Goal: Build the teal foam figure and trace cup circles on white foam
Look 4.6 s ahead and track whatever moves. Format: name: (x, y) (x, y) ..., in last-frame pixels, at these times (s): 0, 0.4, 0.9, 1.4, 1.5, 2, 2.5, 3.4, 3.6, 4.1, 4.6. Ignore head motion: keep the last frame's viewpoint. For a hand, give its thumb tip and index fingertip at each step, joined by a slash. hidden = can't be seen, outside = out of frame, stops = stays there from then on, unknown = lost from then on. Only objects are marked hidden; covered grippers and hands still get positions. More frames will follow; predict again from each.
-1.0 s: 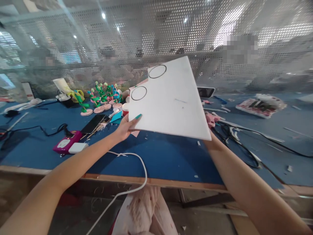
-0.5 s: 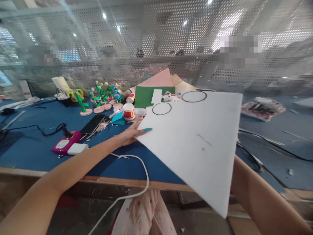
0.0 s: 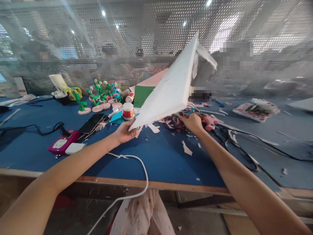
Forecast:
white foam sheet with traced circles: (169, 88) (172, 91) (175, 94) (169, 112) (169, 119) (165, 131) (166, 137) (166, 134) stops
red and black utility knife: hidden hidden hidden (215, 91) (210, 88) (178, 103) (167, 116) (170, 119) (170, 119) (169, 112) (164, 113)
left hand: (136, 121)/(142, 117) (135, 119)/(141, 117) (136, 119)/(140, 115) (144, 126)/(140, 115) (144, 127)/(142, 117) (146, 126)/(146, 124) (150, 131)/(141, 119) (149, 129)/(141, 118) (149, 129)/(140, 116) (150, 129)/(141, 111) (152, 130)/(144, 110)
right hand: (178, 115)/(181, 121) (171, 120)/(184, 123) (184, 113)/(182, 115) (206, 98)/(204, 96) (202, 100)/(203, 98) (178, 111)/(179, 109) (165, 121)/(163, 111) (168, 123)/(165, 114) (169, 123)/(165, 114) (168, 116)/(164, 109) (165, 117)/(161, 110)

